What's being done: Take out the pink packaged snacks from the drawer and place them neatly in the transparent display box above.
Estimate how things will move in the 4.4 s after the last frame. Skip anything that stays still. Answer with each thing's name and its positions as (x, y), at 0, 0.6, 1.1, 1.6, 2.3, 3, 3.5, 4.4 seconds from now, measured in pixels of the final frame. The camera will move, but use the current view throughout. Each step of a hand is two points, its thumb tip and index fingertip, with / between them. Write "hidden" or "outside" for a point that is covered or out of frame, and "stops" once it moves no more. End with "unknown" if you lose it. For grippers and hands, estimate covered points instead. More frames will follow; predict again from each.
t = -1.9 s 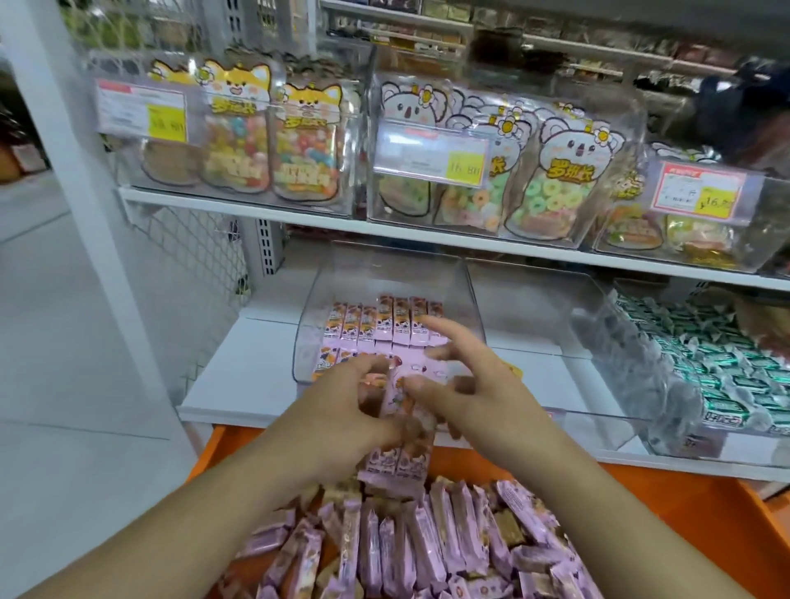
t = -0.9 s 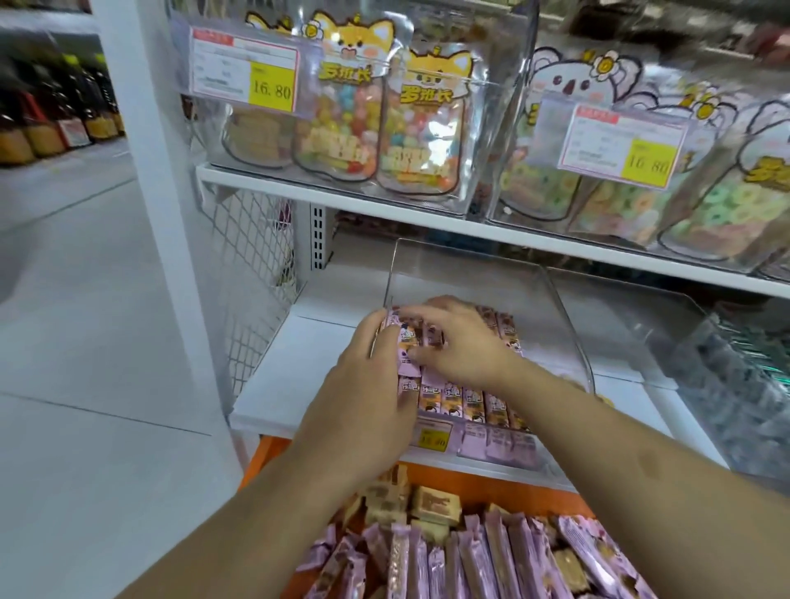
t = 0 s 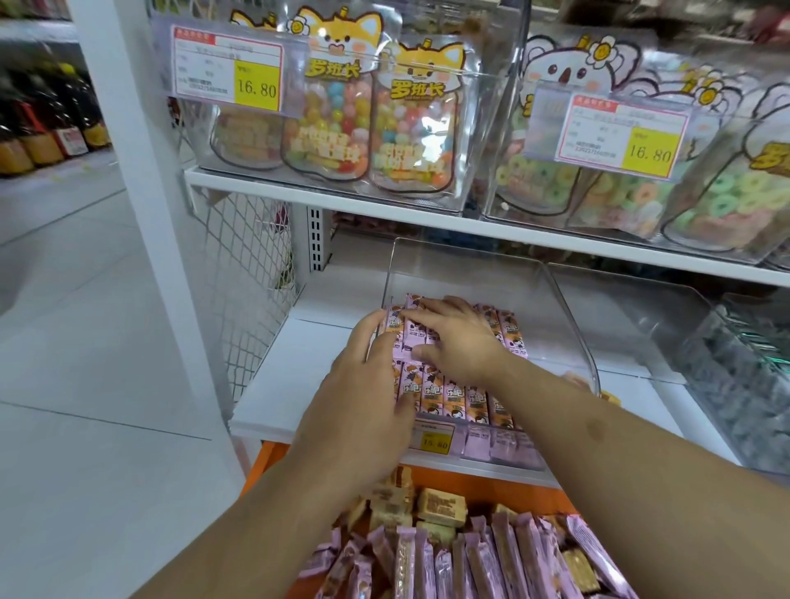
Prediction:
pair of pink snack packets: hidden hidden hidden (476, 567) (538, 590) (561, 544) (557, 546) (409, 347)
left hand: (418, 382)/(397, 313) (474, 413)/(464, 343) outside/(453, 541) (419, 590)/(423, 535) outside/(498, 545) (543, 540)/(541, 496) (576, 573)/(562, 482) (396, 371)/(395, 294)
right hand: (413, 347)/(405, 302) (477, 412)/(459, 355) outside/(534, 536) (534, 583)/(527, 523) (565, 597)/(558, 562) (600, 551)/(575, 490) (577, 547)/(569, 475) (406, 332)/(407, 299)

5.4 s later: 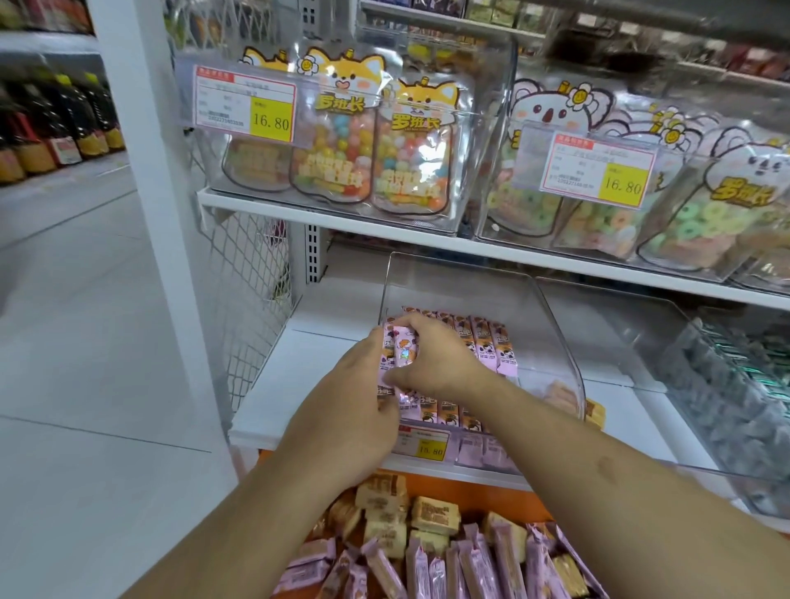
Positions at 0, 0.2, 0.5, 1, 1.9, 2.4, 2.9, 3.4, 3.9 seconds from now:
left hand: (400, 389)/(392, 311) (393, 388)/(395, 315) (398, 385)/(384, 307) (402, 389)/(384, 307) (398, 389)/(386, 314) (401, 393)/(387, 309) (403, 392)/(388, 304) (402, 409)/(400, 325) (424, 593)/(429, 531)
right hand: (383, 380)/(389, 325) (380, 398)/(388, 323) (382, 370)/(409, 305) (386, 399)/(390, 342) (382, 382)/(391, 337) (381, 382)/(388, 342) (383, 381)/(388, 317) (421, 396)/(431, 327) outside/(490, 594)

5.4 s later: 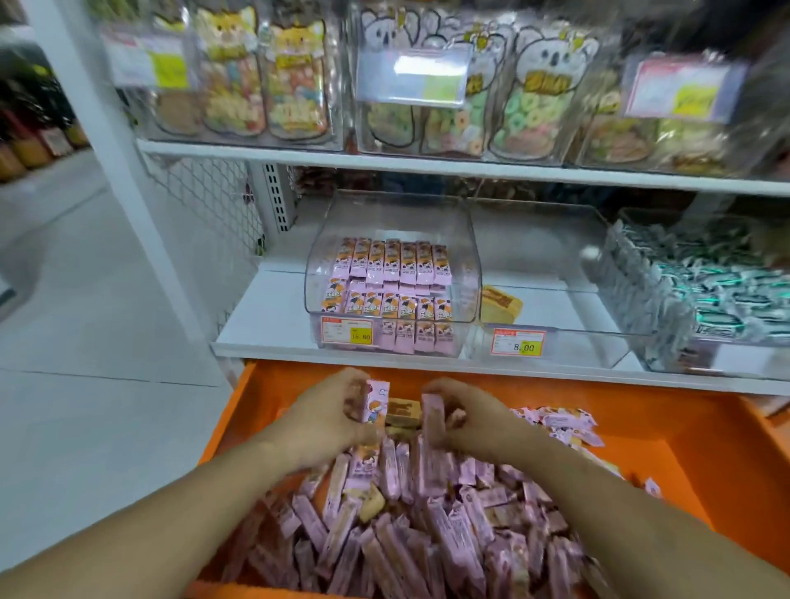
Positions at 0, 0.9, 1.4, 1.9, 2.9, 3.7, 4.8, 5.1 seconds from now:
pair of pink snack packets: (401, 435) (420, 370) (414, 396) (394, 278) (359, 295) stops
left hand: (391, 437)/(378, 388) (412, 347)/(399, 337) (432, 366)/(421, 356) (359, 288)/(347, 240) (323, 299)/(306, 232) (330, 318)/(317, 259) (366, 468)/(374, 433) (355, 449)/(370, 435)
right hand: (435, 435)/(422, 395) (448, 375)/(450, 343) (433, 369)/(432, 337) (398, 257)/(403, 240) (351, 305)/(354, 274) (362, 299)/(373, 268) (457, 446)/(456, 420) (466, 439)/(456, 413)

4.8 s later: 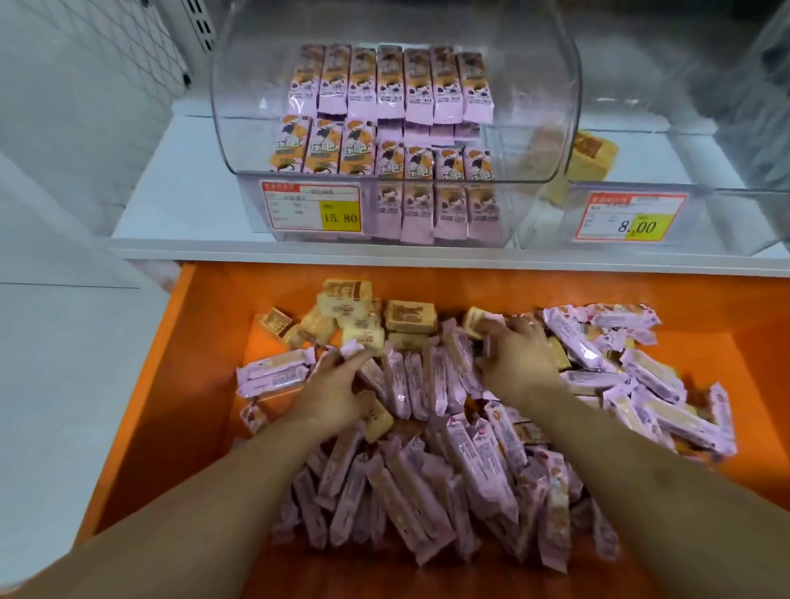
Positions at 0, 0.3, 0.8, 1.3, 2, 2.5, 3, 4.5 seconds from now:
pair of pink snack packets: hidden (420, 359) (437, 374) (498, 338) (442, 304) (481, 293) (484, 176) (405, 142)
left hand: (368, 390)/(375, 347) (352, 369)/(370, 353) (424, 370)/(408, 322) (518, 280)/(456, 256) (511, 114)/(433, 193) (475, 329)/(485, 226) (498, 241)/(475, 111) (352, 243)/(323, 118)
right hand: (483, 361)/(480, 328) (496, 355)/(483, 321) (462, 383)/(461, 280) (558, 345)/(511, 254) (464, 282)/(471, 221) (525, 244)/(523, 183) (512, 135)/(539, 96) (387, 134)/(399, 70)

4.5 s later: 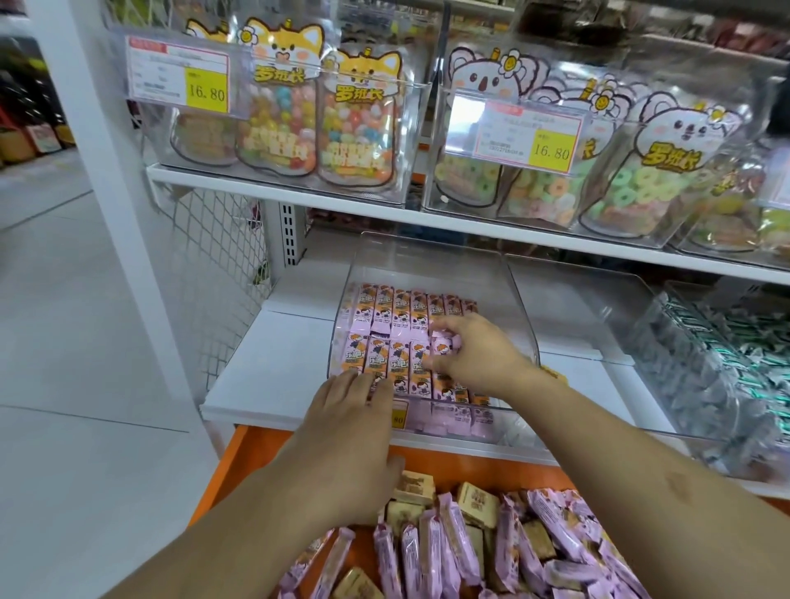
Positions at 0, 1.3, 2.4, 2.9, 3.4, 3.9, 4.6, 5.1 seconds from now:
pair of pink snack packets: hidden hidden (432, 539) (503, 534) (488, 497) (492, 504) (481, 334) (469, 364)
left hand: (406, 444)/(394, 361) outside/(433, 525) (411, 545)/(420, 526) (506, 507)/(499, 470) (522, 452)/(494, 406) (528, 473)/(493, 429) (506, 318)/(498, 301) (495, 353)/(490, 329)
right hand: (422, 361)/(430, 320) (486, 543)/(487, 513) (465, 548)/(459, 516) (513, 559)/(522, 458) (515, 513)/(514, 420) (504, 542)/(507, 431) (543, 412)/(540, 334) (550, 416)/(535, 338)

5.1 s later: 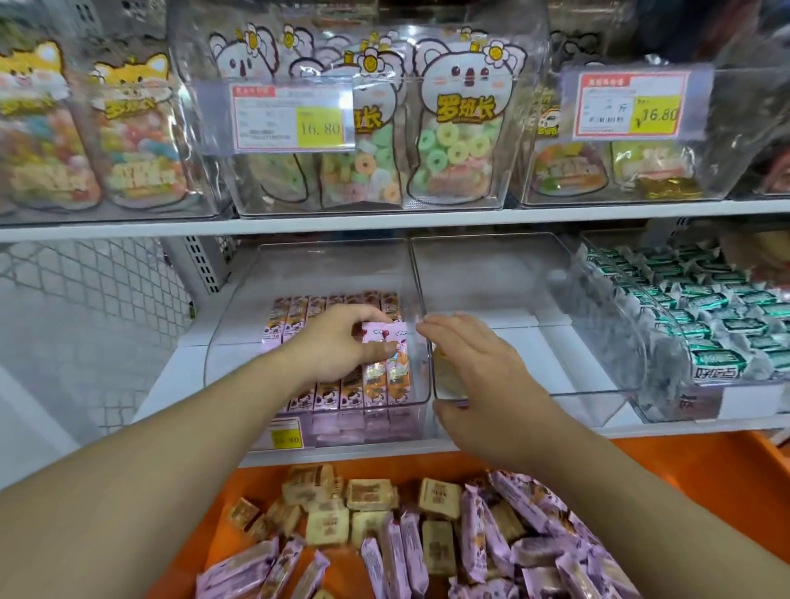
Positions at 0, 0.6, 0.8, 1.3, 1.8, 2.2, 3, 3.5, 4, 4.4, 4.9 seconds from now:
pair of pink snack packets: (385, 361) (391, 377) (387, 376) stops
pair of pink snack packets: hidden hidden hidden hidden hidden hidden (451, 537) (425, 538) (393, 565) (372, 520) (354, 523)
left hand: (396, 346)/(394, 321) (409, 374)/(413, 351) (404, 384)/(404, 353) (395, 372)/(401, 353) (423, 519)/(435, 470) (418, 570)/(406, 506) (398, 590)/(419, 526) (403, 583)/(413, 489) (376, 592)/(366, 472) (367, 509)/(381, 493) (364, 540)/(366, 476)
right hand: (442, 403)/(421, 324) (446, 404)/(420, 328) (448, 405)/(422, 328) (444, 411)/(424, 324) (505, 527)/(481, 465) (527, 543)/(514, 495) (508, 537)/(508, 497) (448, 546)/(463, 510) outside/(413, 524) (363, 546)/(397, 469) (354, 489)/(372, 420)

